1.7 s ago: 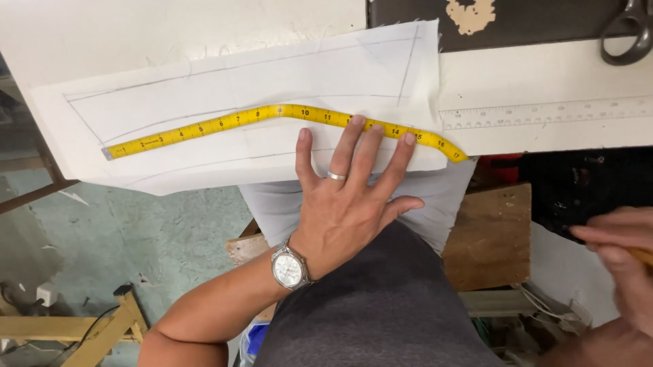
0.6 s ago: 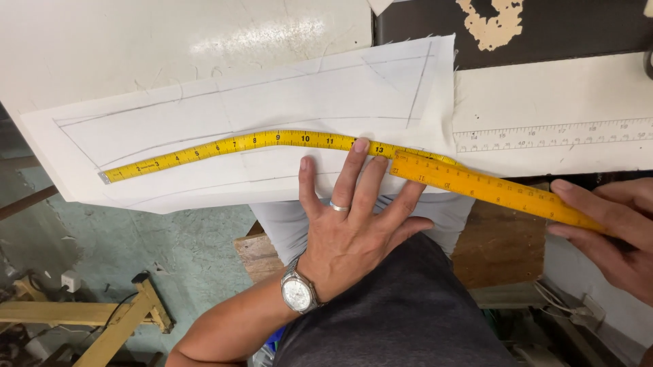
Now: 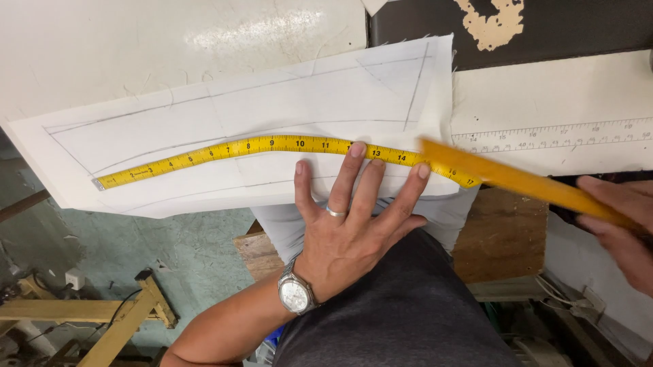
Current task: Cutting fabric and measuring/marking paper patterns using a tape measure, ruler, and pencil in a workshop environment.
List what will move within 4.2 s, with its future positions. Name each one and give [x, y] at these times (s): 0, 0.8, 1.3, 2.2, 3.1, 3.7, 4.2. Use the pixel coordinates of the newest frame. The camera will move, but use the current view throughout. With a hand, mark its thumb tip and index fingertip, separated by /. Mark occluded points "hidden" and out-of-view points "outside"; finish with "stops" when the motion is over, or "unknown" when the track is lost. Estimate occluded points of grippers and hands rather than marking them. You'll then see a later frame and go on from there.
orange plastic ruler: [531, 186] [598, 273] [519, 209] [495, 190] stops
left hand: [430, 212]/[422, 173] [434, 205]/[426, 167] [425, 210]/[405, 193] [423, 208]/[417, 180] stops
right hand: [597, 222]/[587, 181] [616, 294]/[632, 254] [535, 234]/[530, 186] [514, 212]/[510, 173] [518, 208]/[509, 169] stops

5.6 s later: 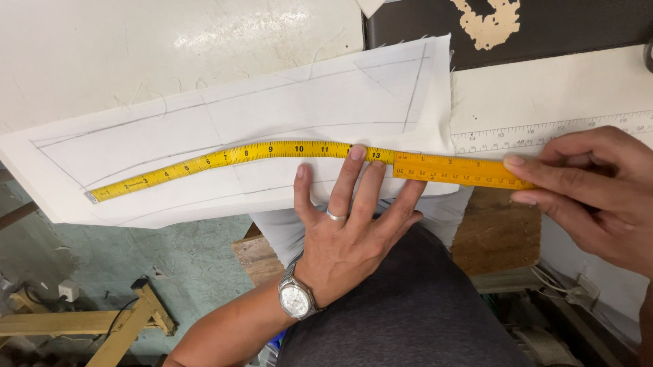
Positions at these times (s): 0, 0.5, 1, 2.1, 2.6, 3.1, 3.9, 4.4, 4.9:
yellow tape measure: [281, 149] [284, 128] [286, 92] hidden [526, 336] [310, 309] stops
orange plastic ruler: [498, 173] [585, 65] outside hidden outside outside outside [529, 87] [379, 173]
white fabric with drawn collar pattern: [245, 133] [245, 133] [245, 133] [245, 133] [245, 133] [245, 133] [245, 133] [250, 77] [243, 78]
left hand: [419, 204]/[417, 180] [422, 200]/[425, 166] [423, 206]/[423, 175] unknown

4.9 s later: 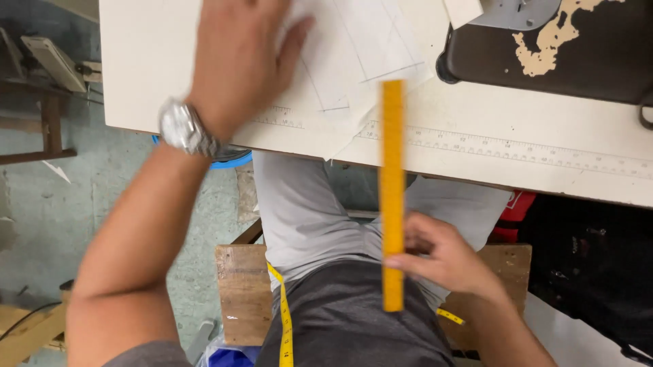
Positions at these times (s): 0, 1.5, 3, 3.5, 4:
orange plastic ruler: [393, 196] [333, 194] [449, 82] stops
white fabric with drawn collar pattern: [332, 46] [350, 14] stops
white plastic drawer: hidden hidden hidden [206, 159] [206, 173]
left hand: [311, 34]/[312, 7] [341, 129]/[330, 100] [136, 128]/[175, 69] [180, 166]/[185, 147] [183, 211]/[190, 188]

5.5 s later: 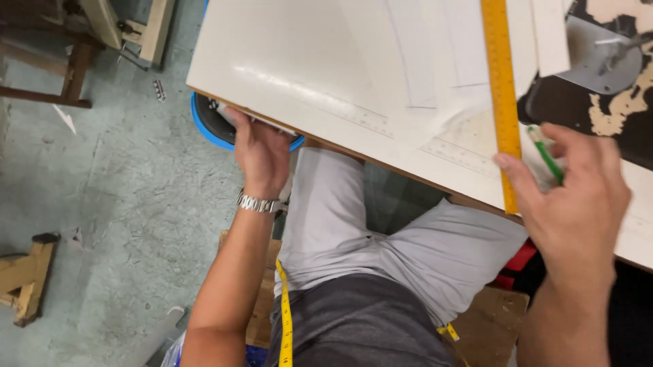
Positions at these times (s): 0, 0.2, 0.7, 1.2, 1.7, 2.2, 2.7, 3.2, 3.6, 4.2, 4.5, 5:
orange plastic ruler: [503, 97] [510, 99] [420, 213] [434, 203] [439, 200] [441, 183] [440, 177] [441, 175] [441, 174] [443, 174] [443, 174] [433, 201]
green pencil: [546, 155] [546, 164] [433, 283] [461, 278] [566, 83] [556, 76] [546, 85] [546, 85] [547, 84] [544, 84] [542, 93] [596, 253]
left hand: [230, 113]/[248, 83] [235, 136]/[210, 113] [444, 141]/[432, 105] [447, 153]/[428, 114] [449, 151]/[430, 112] [452, 149]/[431, 109] [453, 148]/[431, 109] [452, 145]/[432, 108] [453, 145]/[433, 109] [452, 146]/[430, 110] [453, 146]/[429, 110] [449, 153]/[426, 113]
right hand: [509, 154]/[547, 130] [507, 165]/[527, 148] [403, 297]/[415, 286] [435, 284]/[425, 280] [470, 100]/[492, 86] [461, 83]/[464, 89] [454, 87]/[458, 94] [453, 90]/[456, 96] [455, 89]/[458, 95] [452, 91]/[454, 94] [444, 93]/[454, 100] [522, 244]/[495, 250]

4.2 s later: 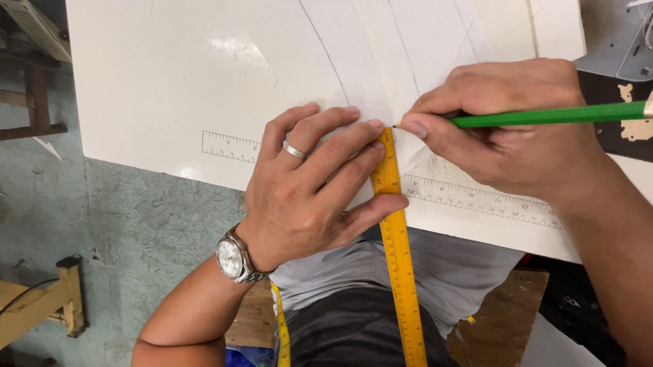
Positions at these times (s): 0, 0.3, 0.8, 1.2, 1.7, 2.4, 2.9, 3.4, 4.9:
orange plastic ruler: [398, 250] [398, 251] [393, 277] [515, 224] [470, 140] [586, 147] [458, 209] [413, 272] [483, 253]
white fabric with drawn collar pattern: [383, 56] [383, 56] [383, 56] [368, 28] [333, 92] [330, 96] [357, 98] [378, 94] [358, 68]
green pencil: [529, 117] [528, 127] [615, 307] [551, 282] [532, 185] [643, 198] [492, 279] [451, 319] [537, 315]
left hand: [411, 201]/[378, 153] [412, 201]/[376, 153] [408, 210]/[373, 157] [349, 89]/[322, 4] [350, 209]/[321, 148] [287, 112]/[240, 64] [334, 101]/[294, 60] [420, 220]/[395, 185] [315, 78]/[275, 16]
right hand: [404, 123]/[410, 120] [396, 122]/[413, 126] [520, 287]/[490, 282] [512, 301]/[491, 291] [500, 209]/[498, 196] [594, 201]/[587, 196] [468, 299]/[460, 292] [432, 331]/[429, 332] [502, 327]/[489, 320]

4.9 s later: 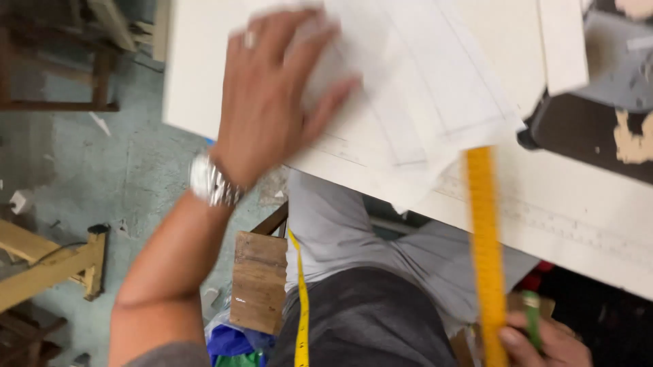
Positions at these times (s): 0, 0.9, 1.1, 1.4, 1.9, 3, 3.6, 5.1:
orange plastic ruler: [487, 260] [360, 182] [358, 171] [356, 159] [356, 154] [357, 144] [358, 143] [354, 165]
white fabric with drawn collar pattern: [393, 76] [392, 123] [394, 117] stops
green pencil: [533, 321] [383, 227] [383, 224] [532, 240] [517, 25] [507, 37] [502, 38] [422, 250]
left hand: [359, 79]/[335, 28] [374, 144]/[363, 90] [377, 136]/[364, 86] [377, 131]/[369, 81] [377, 128]/[371, 73] [378, 125]/[372, 71] [379, 124]/[372, 70] [372, 127]/[356, 80]
right hand: [497, 329]/[487, 323] [361, 240]/[356, 244] [366, 239]/[366, 258] [471, 233]/[436, 225] [420, 31]/[424, 22] [407, 36]/[407, 40] [407, 37]/[405, 41] [408, 260]/[401, 263]

